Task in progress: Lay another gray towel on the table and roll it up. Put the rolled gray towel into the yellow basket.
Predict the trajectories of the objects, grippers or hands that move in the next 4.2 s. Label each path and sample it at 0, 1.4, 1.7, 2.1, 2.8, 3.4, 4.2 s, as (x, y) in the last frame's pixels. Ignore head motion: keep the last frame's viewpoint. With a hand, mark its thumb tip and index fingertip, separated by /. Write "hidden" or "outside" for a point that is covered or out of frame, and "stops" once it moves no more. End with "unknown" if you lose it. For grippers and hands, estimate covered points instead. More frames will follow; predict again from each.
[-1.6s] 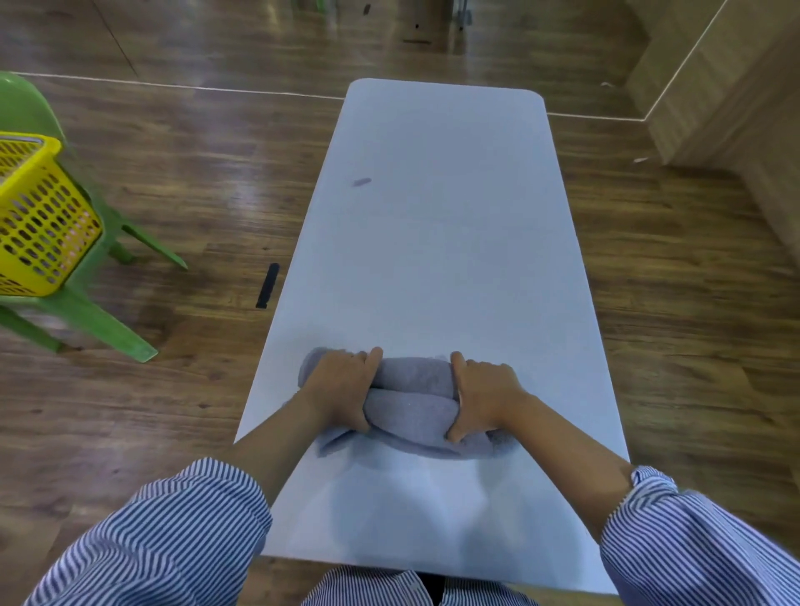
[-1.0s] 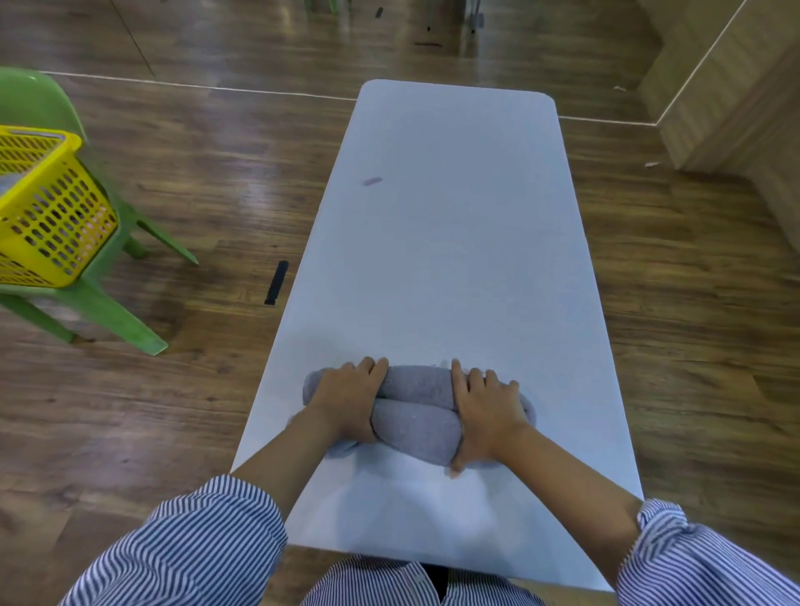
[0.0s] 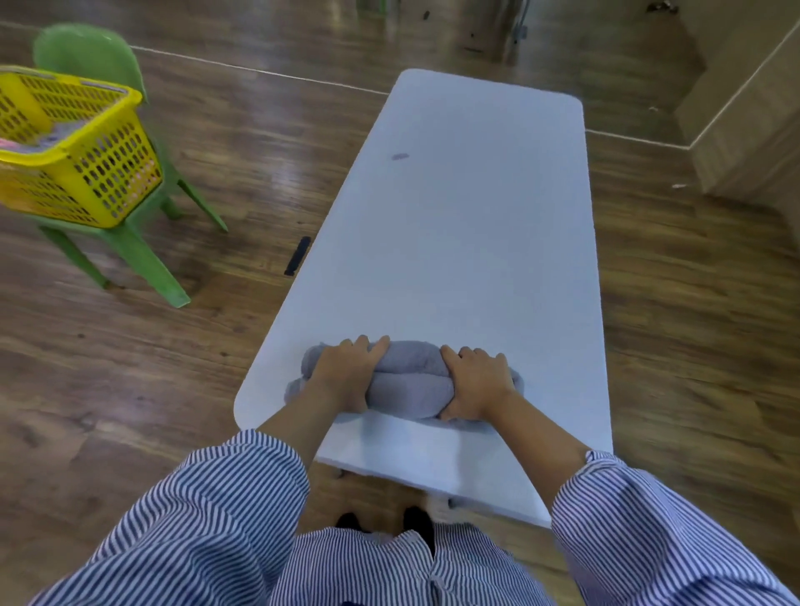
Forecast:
rolled gray towel: (408, 379) outside outside outside outside outside outside
left hand: (372, 386)/(387, 329) outside outside outside (4, 102)/(13, 73) (48, 134)/(60, 111) (31, 133)/(47, 117)
right hand: (437, 414)/(443, 356) (19, 264)/(21, 222) outside outside (39, 101)/(58, 75) (85, 136)/(100, 105) (71, 157)/(78, 165)

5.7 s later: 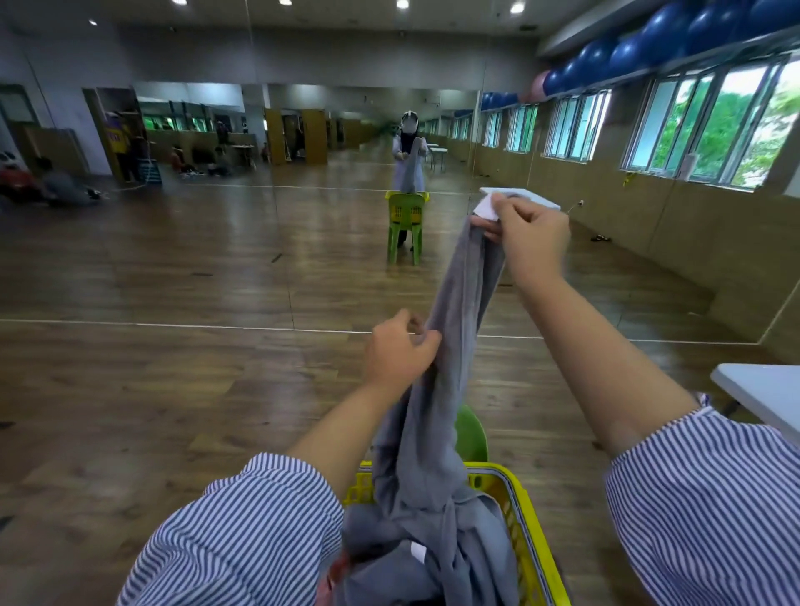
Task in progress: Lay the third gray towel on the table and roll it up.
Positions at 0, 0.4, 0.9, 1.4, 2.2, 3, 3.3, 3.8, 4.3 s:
large gray towel with white tag: (431, 437) (430, 452) (412, 456) (437, 392) (441, 430) outside outside outside outside
left hand: (444, 328)/(424, 330) (422, 320)/(419, 323) (430, 290)/(431, 288) (307, 294)/(304, 283) (423, 280)/(420, 279) outside outside outside outside
right hand: (491, 199)/(480, 213) (515, 228)/(513, 255) (460, 317)/(465, 322) (639, 255)/(628, 246) (560, 280)/(569, 286) outside outside outside outside

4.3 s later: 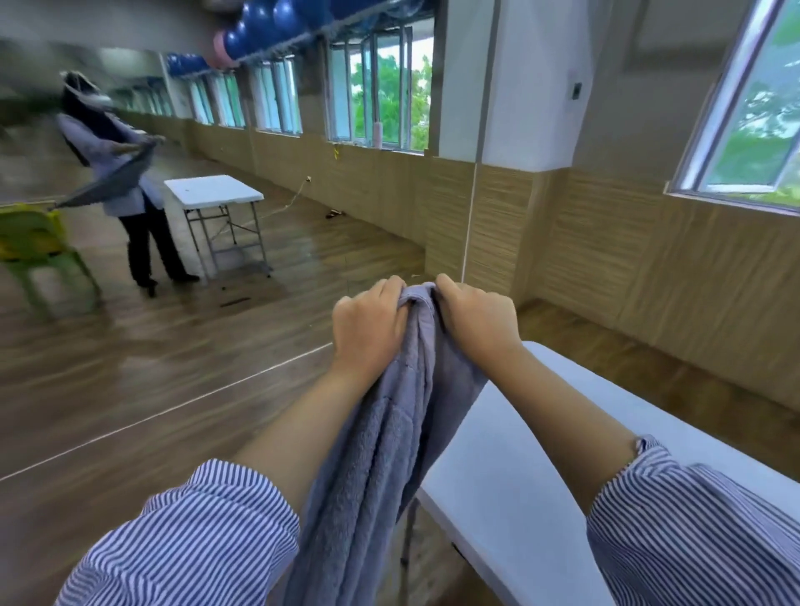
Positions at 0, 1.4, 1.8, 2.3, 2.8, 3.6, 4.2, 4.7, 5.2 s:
large gray towel with white tag: (378, 456) (256, 299) (303, 291) (344, 278) (362, 281) (366, 277) (405, 288) (491, 391) (548, 424)
left hand: (402, 296)/(395, 296) (215, 140)/(213, 148) (278, 137)/(272, 144) (317, 155)/(313, 159) (300, 178)/(299, 182) (269, 247)/(271, 240) (342, 267)/(343, 275) unknown
right hand: (447, 295)/(447, 296) (307, 109)/(308, 114) (377, 136)/(374, 139) (414, 149)/(411, 151) (413, 157)/(411, 160) (450, 227)/(448, 231) (506, 221)/(507, 225) (590, 354)/(606, 356) (716, 405)/(736, 420)

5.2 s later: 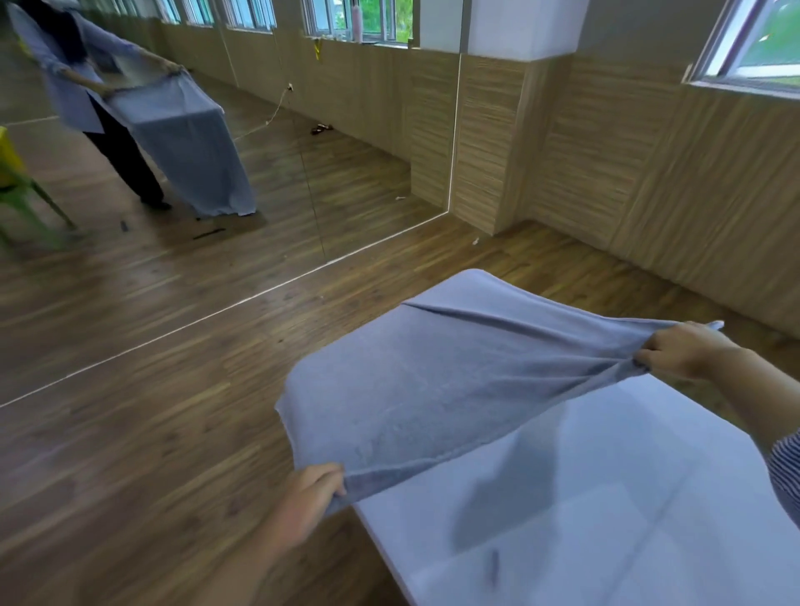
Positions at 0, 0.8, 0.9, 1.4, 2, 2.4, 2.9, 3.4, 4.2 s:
large gray towel with white tag: (431, 375) (680, 591) outside outside outside outside outside outside outside
left hand: (340, 479)/(329, 496) outside outside outside unknown
right hand: (641, 351)/(659, 368) outside outside outside outside outside outside outside outside

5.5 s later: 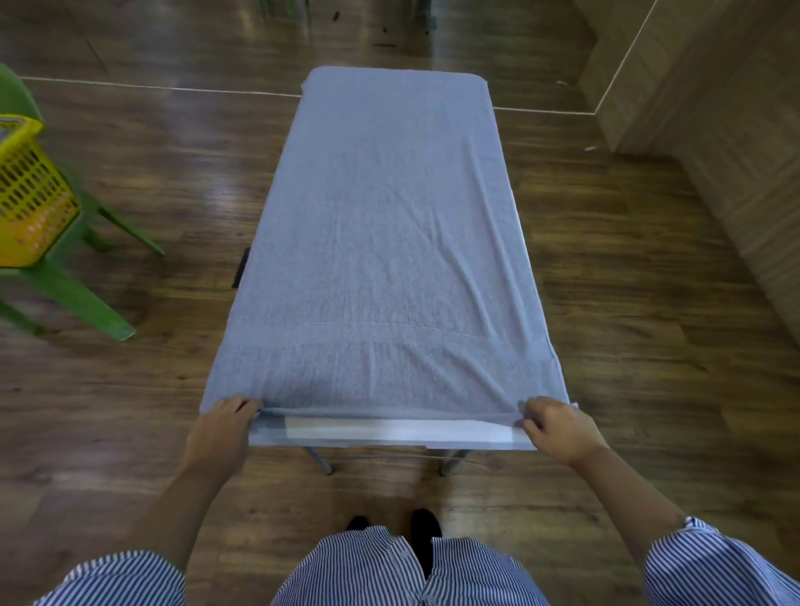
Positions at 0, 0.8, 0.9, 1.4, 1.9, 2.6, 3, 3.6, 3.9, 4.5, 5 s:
left hand: (233, 438)/(253, 418) (204, 439)/(233, 413) (207, 431)/(235, 406) (216, 412)/(233, 412) (239, 414)/(242, 404) (221, 432)/(236, 409) (234, 413)/(240, 403) (222, 421)/(239, 411) (233, 410)/(244, 399) (222, 424)/(243, 409) (241, 410)/(239, 401)
right hand: (525, 419)/(528, 420) (531, 427)/(532, 432) (532, 423)/(534, 428) (539, 424)/(546, 428) (536, 442)/(531, 424) (543, 429)/(536, 423) (541, 423)/(529, 409) (536, 420)/(541, 421) (535, 423)/(532, 412) (538, 419)/(543, 426) (543, 428)/(534, 409)

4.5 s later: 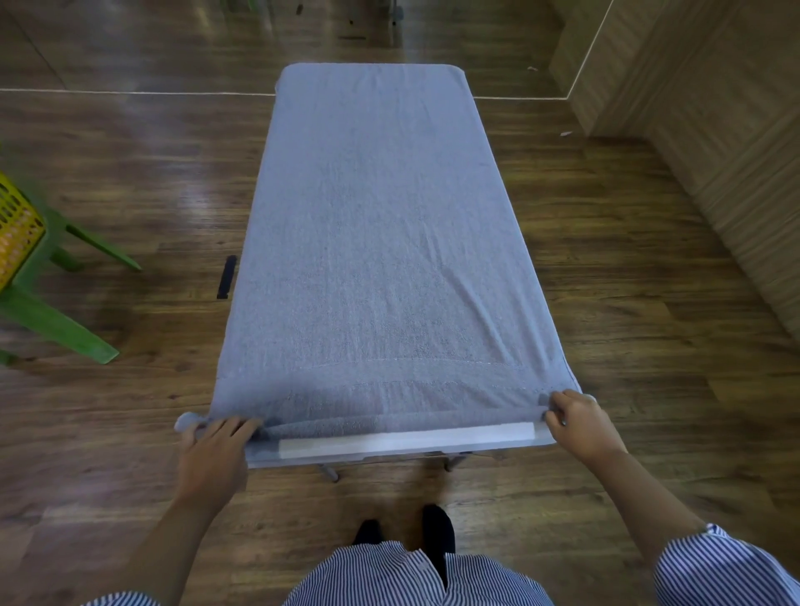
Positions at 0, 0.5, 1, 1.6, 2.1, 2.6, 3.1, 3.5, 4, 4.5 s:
left hand: (232, 450)/(251, 432) (250, 433)/(246, 423) (230, 427)/(235, 425) (239, 436)/(249, 414) (223, 438)/(234, 425) (225, 450)/(238, 422) (234, 429)/(240, 417) (249, 434)/(252, 416) (241, 421)/(247, 412) (241, 435)/(253, 409)
right hand: (553, 414)/(559, 420) (558, 422)/(547, 403) (555, 416)/(553, 415) (566, 423)/(550, 398) (566, 415)/(562, 411) (571, 433)/(554, 404) (574, 415)/(559, 398) (564, 413)/(549, 394) (561, 405)/(552, 395) (574, 425)/(555, 403)

